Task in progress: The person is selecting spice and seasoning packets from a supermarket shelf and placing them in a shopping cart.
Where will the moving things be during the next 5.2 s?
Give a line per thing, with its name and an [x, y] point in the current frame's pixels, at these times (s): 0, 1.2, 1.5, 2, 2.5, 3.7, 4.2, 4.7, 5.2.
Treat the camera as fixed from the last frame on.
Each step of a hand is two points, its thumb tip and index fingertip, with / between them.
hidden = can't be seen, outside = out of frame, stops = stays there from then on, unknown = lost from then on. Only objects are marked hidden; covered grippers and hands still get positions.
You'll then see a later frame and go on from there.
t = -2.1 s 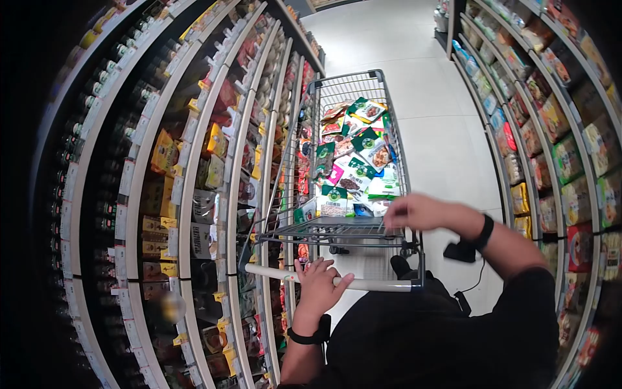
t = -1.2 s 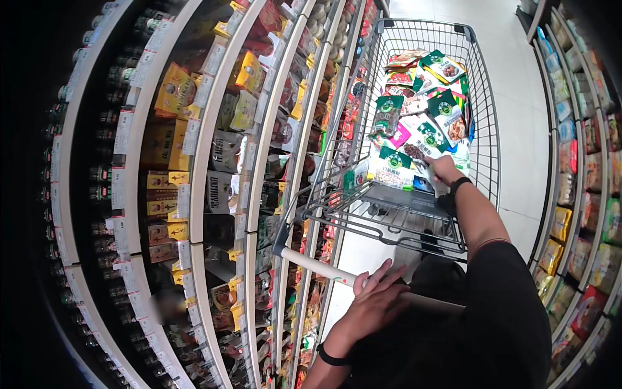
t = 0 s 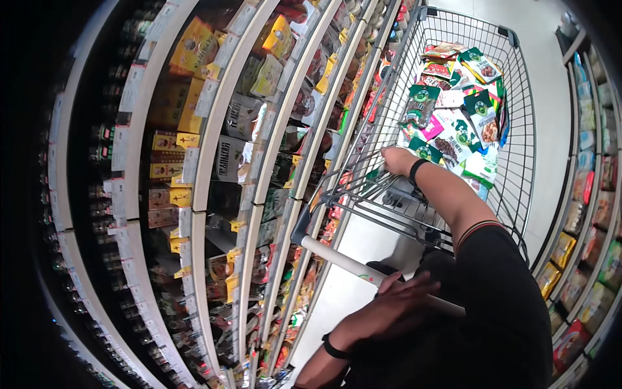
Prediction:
metal shopping cart: [445, 144] [444, 145] [444, 140] [443, 137] [450, 139] [450, 139] [458, 146] [453, 157] [446, 145]
green and silver braising spice packet: [373, 176] hidden hidden [390, 155] [442, 131] outside [318, 352] [317, 344] [339, 275]
left hand: [413, 326]/[425, 307] [363, 186]/[370, 179] [370, 185]/[375, 175] [374, 186]/[376, 172] [327, 242]/[334, 232] outside [330, 372]/[327, 356] [315, 357]/[316, 342] [342, 303]/[343, 283]
right hand: [389, 161]/[385, 155] [406, 179]/[406, 161] [401, 165]/[383, 149] [398, 161]/[397, 158] [476, 143]/[466, 130] outside/[553, 358] [461, 348]/[472, 336] [438, 348]/[463, 326] [503, 260]/[511, 241]

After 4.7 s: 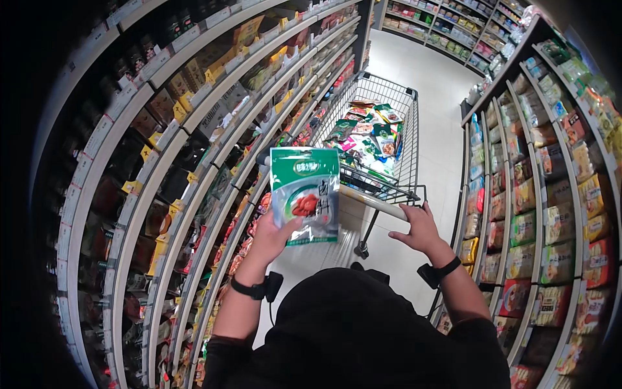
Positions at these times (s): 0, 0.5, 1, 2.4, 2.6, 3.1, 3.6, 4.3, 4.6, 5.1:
green and silver braising spice packet: [305, 196] [320, 150] [313, 201] [285, 336] [284, 325] [254, 289] [208, 324] [200, 360] [179, 346] [173, 375]
green and white packet of white pepper: [339, 159] [339, 159] [333, 156] [355, 158] [352, 142] [362, 115] [258, 312] [256, 358] [227, 314] [216, 359]
green and white packet of black pepper: [362, 149] [362, 149] [362, 149] hidden hidden [337, 93] [267, 334] [234, 365] [224, 356] [212, 382]
left hand: [300, 219]/[299, 206] [322, 168]/[318, 163] [321, 220]/[310, 214] [298, 349]/[293, 345] [295, 336]/[292, 332] [269, 304]/[259, 296] [242, 350]/[239, 331] [248, 386]/[237, 370] [228, 368]/[218, 357] outside/[199, 381]
right hand: [392, 234]/[403, 206] [409, 146]/[410, 148] [344, 156]/[350, 150] [365, 154]/[365, 158] [361, 134]/[363, 135] [387, 118]/[379, 103] [269, 333]/[251, 316] [249, 368]/[244, 360] [226, 326]/[222, 317] [196, 362]/[181, 349]

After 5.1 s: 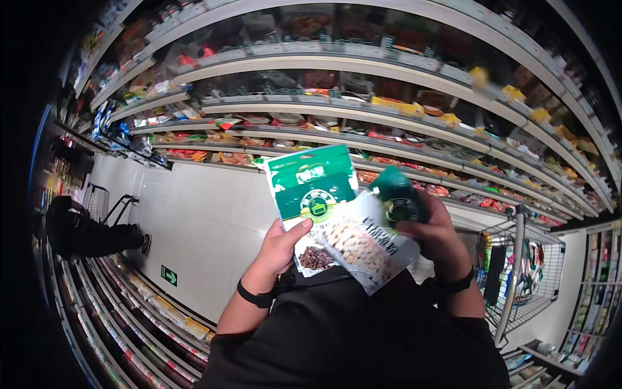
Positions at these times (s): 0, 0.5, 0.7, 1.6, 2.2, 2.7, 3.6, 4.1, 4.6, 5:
green and silver braising spice packet: [308, 167] [184, 148] [161, 147] [132, 172] [135, 170] [135, 170] [139, 167] [143, 166] stops
green and white packet of white pepper: [374, 233] [203, 193] [174, 182] [171, 63] [189, 53] [189, 51] [184, 53] stops
green and white packet of black pepper: [316, 224] [180, 179] [159, 173] [140, 193] [141, 191] [141, 190] [146, 187] [151, 189] [154, 188] [154, 184]
left hand: [309, 222]/[315, 208] [182, 198]/[187, 191] [158, 187]/[166, 179] [135, 194]/[142, 187] [135, 193]/[144, 187] [136, 192]/[146, 187] [139, 189]/[150, 185] [145, 190]/[153, 187] stops
right hand: [398, 227]/[393, 195] [208, 179]/[212, 171] [167, 197]/[169, 190] [170, 56]/[173, 60] [185, 39]/[189, 29] [184, 43]/[190, 32] [185, 48]/[192, 38] [166, 65]/[169, 50] [160, 82]/[172, 71] [164, 89]/[175, 73]

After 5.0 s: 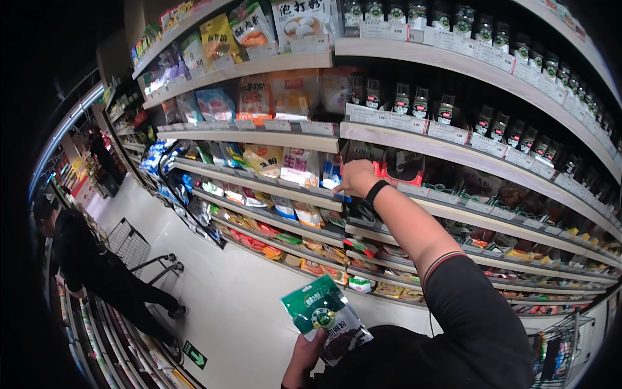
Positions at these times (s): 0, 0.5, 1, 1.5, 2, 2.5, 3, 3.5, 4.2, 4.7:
green and silver braising spice packet: [310, 291] [305, 297] [306, 290] [339, 315] [323, 329] [327, 332] [331, 333] [331, 329] [327, 320] [324, 319]
green and white packet of black pepper: [331, 327] [330, 330] [339, 319] [409, 262] [406, 170] [408, 166] [405, 164] stops
left hand: [321, 328]/[325, 324] [320, 332]/[326, 324] [332, 325]/[333, 316] [347, 330]/[344, 318] [329, 342]/[327, 328] [333, 346]/[332, 335] [336, 345]/[336, 333] [337, 341]/[337, 328] [329, 332]/[326, 321] [325, 331]/[323, 321]
right hand: [337, 193]/[352, 178] [339, 187]/[349, 169] [360, 332]/[357, 319] [418, 271]/[419, 270] [414, 170]/[422, 170] [417, 161]/[424, 151] [411, 152]/[412, 134] [411, 155]/[417, 143] [392, 181]/[401, 166] [388, 173]/[390, 175]

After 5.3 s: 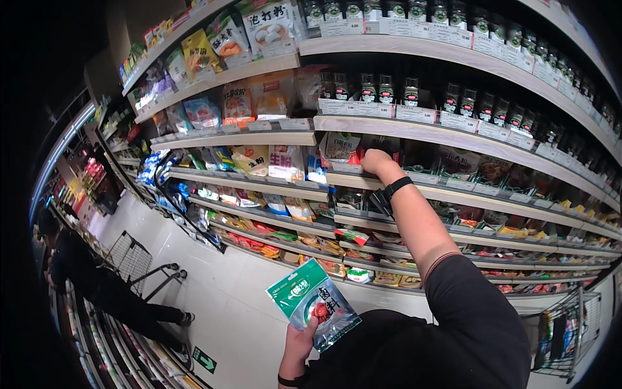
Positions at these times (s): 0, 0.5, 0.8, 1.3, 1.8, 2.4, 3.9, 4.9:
green and silver braising spice packet: [314, 305] [314, 313] [314, 313] [330, 298] [381, 281] [514, 313] [556, 316] hidden
left hand: [315, 317]/[313, 306] [315, 323]/[317, 312] [304, 320]/[314, 312] [321, 314]/[327, 308] [377, 316]/[375, 314] [497, 343]/[494, 338] [542, 343]/[541, 341] [535, 243]/[536, 242]
right hand: [365, 163]/[368, 163] [366, 162]/[371, 161] [359, 184]/[354, 174] [350, 314]/[341, 311] [397, 306]/[397, 305] [523, 336]/[516, 332] [560, 330]/[556, 330] [567, 216]/[564, 215]

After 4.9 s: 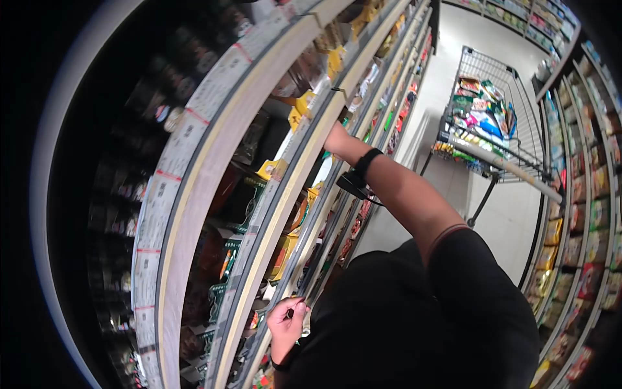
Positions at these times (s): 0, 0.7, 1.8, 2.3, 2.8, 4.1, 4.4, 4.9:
metal shopping cart: [486, 117] [486, 117] [486, 117] [486, 117] [490, 127] [484, 131] [482, 136] [470, 143]
left hand: [302, 304]/[301, 299] [293, 288]/[293, 287] [298, 274]/[299, 274] [337, 241]/[337, 246] [464, 217]/[459, 217] [490, 339]/[474, 332] [531, 286]/[514, 271] [535, 206]/[522, 200]
right hand: [307, 122]/[305, 123] [290, 148]/[285, 140] [294, 169]/[288, 160] [453, 161]/[450, 154] [535, 187]/[540, 191] [517, 204]/[511, 189] [513, 215]/[511, 202] [535, 146]/[531, 140]

